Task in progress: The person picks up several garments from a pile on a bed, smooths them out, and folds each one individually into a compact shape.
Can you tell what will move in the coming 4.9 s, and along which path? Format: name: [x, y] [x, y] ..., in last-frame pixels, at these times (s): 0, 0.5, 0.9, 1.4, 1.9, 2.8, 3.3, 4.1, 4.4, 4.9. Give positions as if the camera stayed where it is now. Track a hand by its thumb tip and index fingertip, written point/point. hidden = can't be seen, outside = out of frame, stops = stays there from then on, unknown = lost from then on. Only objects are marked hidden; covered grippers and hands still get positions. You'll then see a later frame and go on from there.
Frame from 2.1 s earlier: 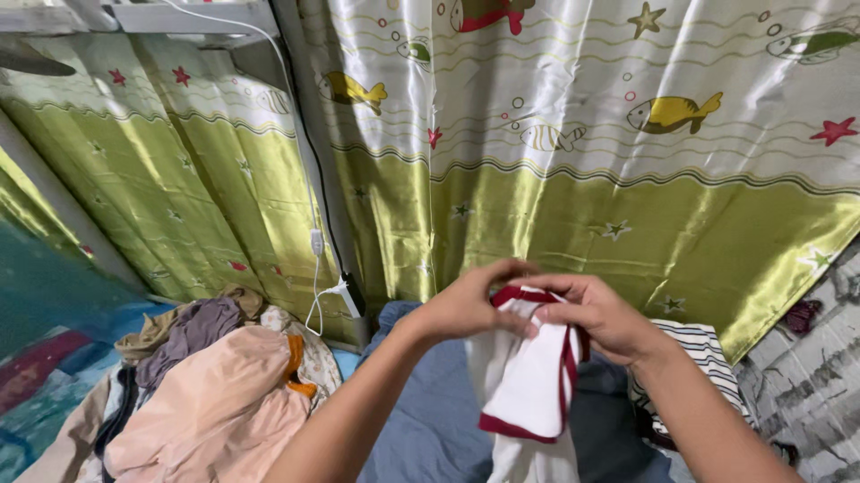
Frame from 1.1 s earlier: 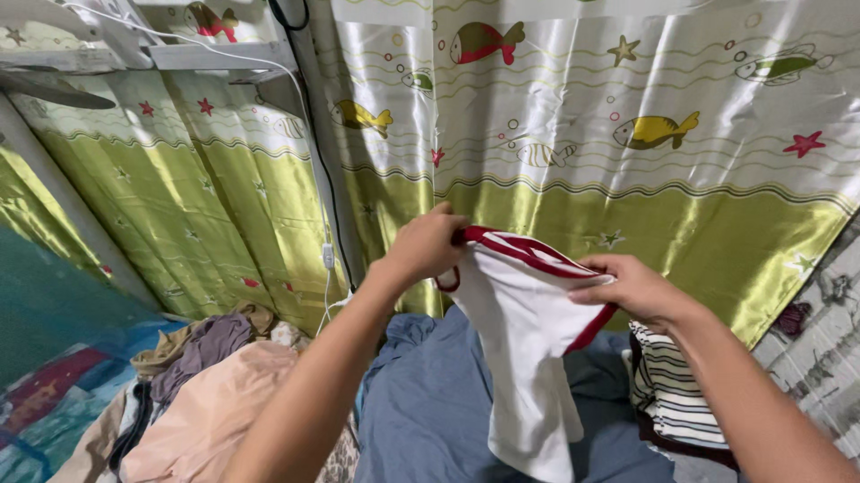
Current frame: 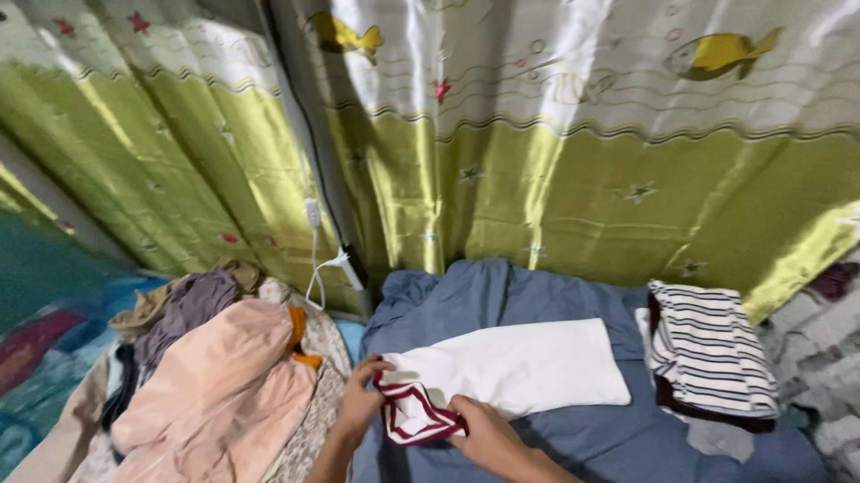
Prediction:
white shirt with red trim: [500, 373] [518, 372] [522, 369] [538, 361] [549, 270] [533, 362] [542, 369] [715, 311] [703, 353] [699, 346]
left hand: [382, 383]/[387, 362] [412, 405]/[412, 406] [415, 389]/[407, 399] [447, 417]/[405, 356] [512, 215]/[519, 200] [506, 335]/[512, 345] [511, 345]/[490, 341] [681, 299]/[675, 288] [690, 355]/[677, 314] [643, 363]/[635, 334]
right hand: [446, 432]/[452, 417] [441, 419]/[443, 390] [451, 405]/[449, 382] [462, 350]/[459, 343] [590, 201]/[582, 176] [573, 326]/[557, 324] [568, 342]/[596, 347] [775, 269]/[759, 267] [739, 332]/[786, 311] [692, 345]/[710, 309]

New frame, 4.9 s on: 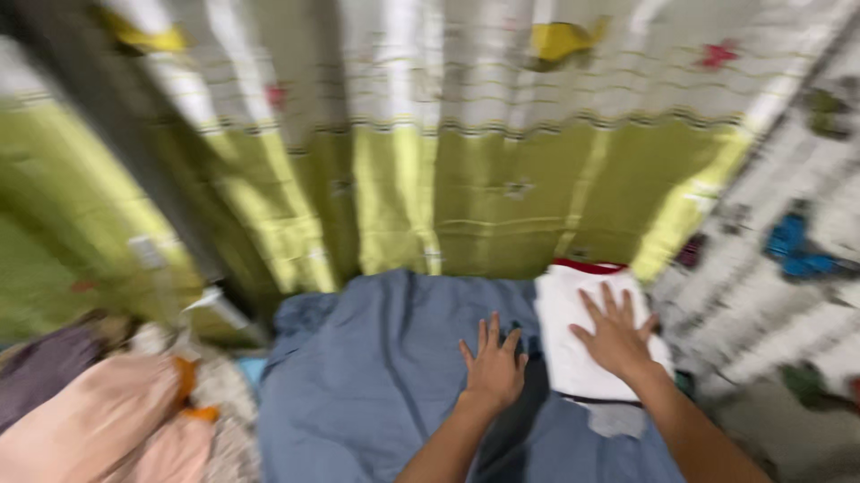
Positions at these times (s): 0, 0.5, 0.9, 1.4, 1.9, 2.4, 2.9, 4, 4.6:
orange basketball shorts with pale lining: [107, 423] [107, 423] [107, 423] outside outside outside outside [397, 381] [364, 380]
left hand: [524, 359]/[516, 331] [276, 408]/[263, 380] outside outside outside outside outside [337, 255]/[366, 249] [324, 321]/[275, 260]
right hand: [568, 330]/[579, 293] [319, 371]/[302, 328] [207, 445]/[200, 416] [146, 475]/[149, 456] outside/[112, 466] [5, 448]/[17, 445] outside [431, 264]/[441, 216] [402, 221]/[375, 232]

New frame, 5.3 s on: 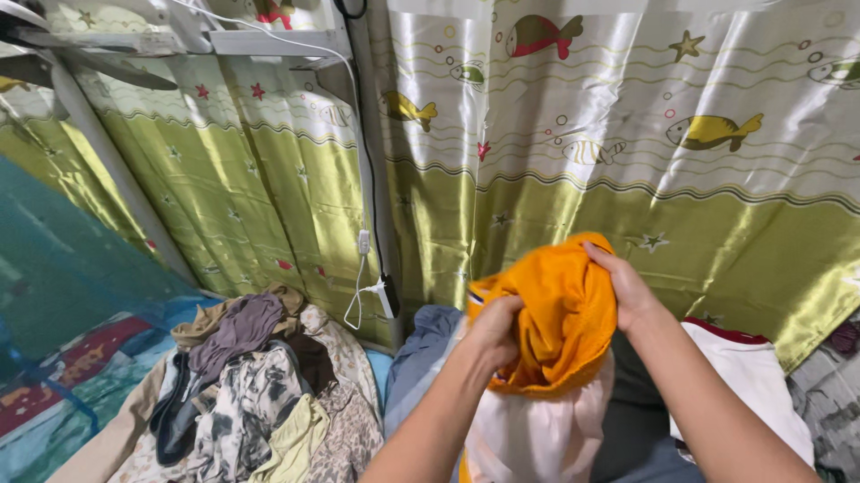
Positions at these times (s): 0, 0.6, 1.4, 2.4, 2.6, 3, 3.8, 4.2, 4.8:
orange basketball shorts with pale lining: [544, 349] [507, 361] [510, 335] [542, 339] [538, 334] [524, 324] [535, 331] [545, 439] outside
left hand: [536, 295]/[551, 285] [548, 273]/[540, 272] [415, 298]/[441, 284] [444, 250]/[466, 256] [519, 227]/[528, 220] [485, 202]/[482, 203] [327, 144]/[320, 139] [307, 222]/[353, 203] [382, 273]/[410, 278]
right hand: [586, 246]/[558, 253] [530, 290]/[527, 283] [616, 301]/[605, 297] [679, 279]/[671, 276] [630, 287]/[646, 262] [580, 353]/[562, 313] [758, 212]/[744, 190] [841, 259]/[823, 226] [786, 405]/[752, 399]

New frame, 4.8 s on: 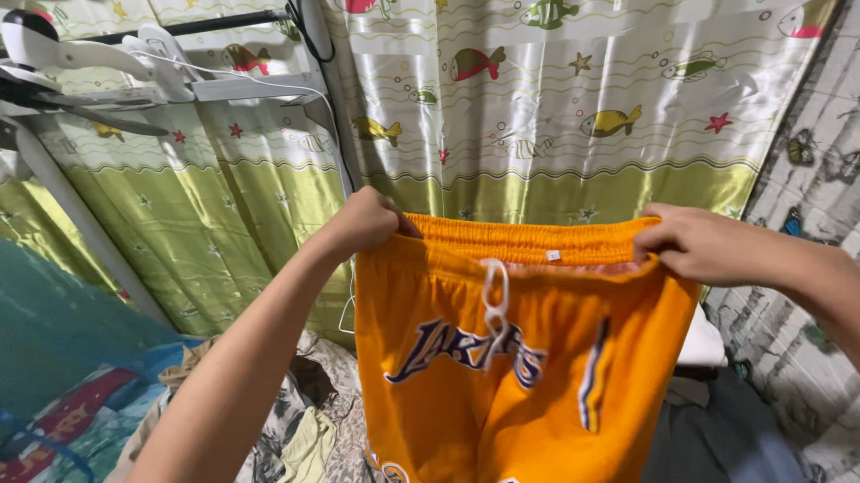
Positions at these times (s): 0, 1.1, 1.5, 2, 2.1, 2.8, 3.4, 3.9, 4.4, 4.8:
orange basketball shorts with pale lining: [511, 356] [543, 307] [528, 268] [430, 221] [409, 233] [357, 236] [477, 254] [495, 361] [510, 335] [537, 364]
left hand: [391, 225]/[412, 228] [553, 191]/[546, 174] [509, 166]/[509, 136] [430, 109]/[443, 86] [408, 116]/[428, 98] [303, 122]/[311, 113] [364, 233]/[365, 223] [375, 327]/[377, 317] [450, 314]/[467, 304] [528, 352]/[528, 315]
right hand: [666, 259]/[649, 263] [546, 212]/[550, 167] [535, 152]/[535, 110] [466, 333]/[467, 321] [443, 363]/[441, 349] [448, 325]/[445, 318] [612, 277]/[600, 257] [563, 360]/[561, 339] [519, 300]/[507, 319] [580, 330]/[569, 335]

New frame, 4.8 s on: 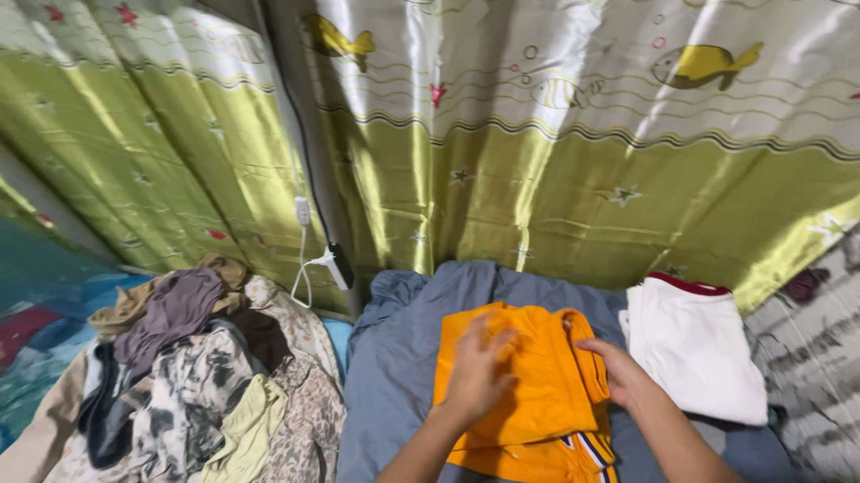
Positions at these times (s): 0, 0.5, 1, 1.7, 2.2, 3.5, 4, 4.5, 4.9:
white shirt with red trim: [695, 349] [695, 349] [695, 349] [695, 349] [695, 349] [695, 349] [695, 349] [695, 349] [692, 366]
orange basketball shorts with pale lining: [521, 386] [527, 394] [495, 352] outside outside outside stops
stack of folded clothes with striped shirt: [692, 429] [692, 429] [692, 429] [692, 429] [692, 429] [692, 429] [692, 429] [692, 429] [690, 448]
left hand: [512, 384]/[517, 338] [488, 380]/[484, 378] [446, 378]/[465, 346] outside outside outside [382, 482]/[347, 441] [625, 399]/[590, 344] [664, 360]/[611, 346]
right hand: [579, 346]/[564, 346] [571, 382]/[574, 390] [530, 352]/[513, 365] outside outside outside [457, 449]/[453, 413] [665, 355]/[678, 330] [728, 345]/[762, 337]

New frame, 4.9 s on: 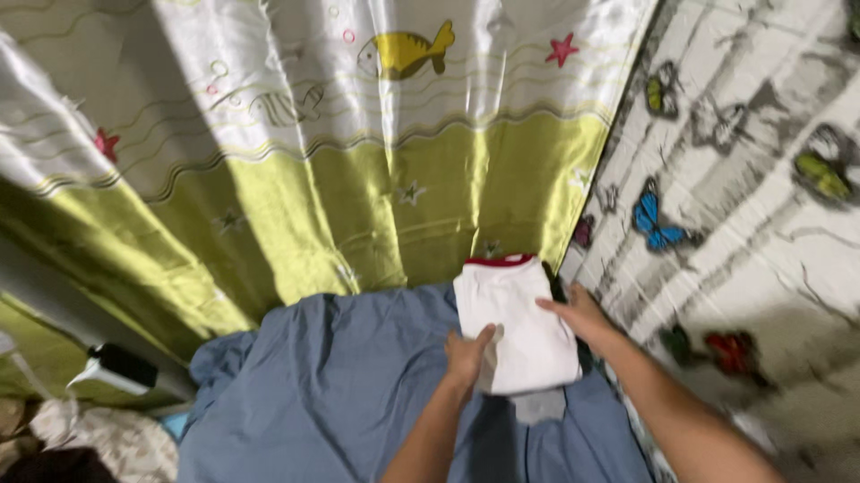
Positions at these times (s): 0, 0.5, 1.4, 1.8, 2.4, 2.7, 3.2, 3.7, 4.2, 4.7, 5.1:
white shirt with red trim: [517, 326] [518, 326] [474, 275] [182, 442] hidden hidden hidden outside outside stops
stack of folded clothes with striped shirt: [535, 400] [534, 404] [397, 254] [40, 477] outside outside hidden hidden hidden hidden hidden
left hand: [494, 329]/[455, 328] [501, 315]/[502, 327] [440, 289]/[403, 278] [146, 468]/[158, 429] outside unknown
right hand: [538, 298]/[567, 281] [536, 309]/[523, 330] [515, 248]/[494, 256] [270, 341]/[264, 339] outside outside outside outside outside outside outside

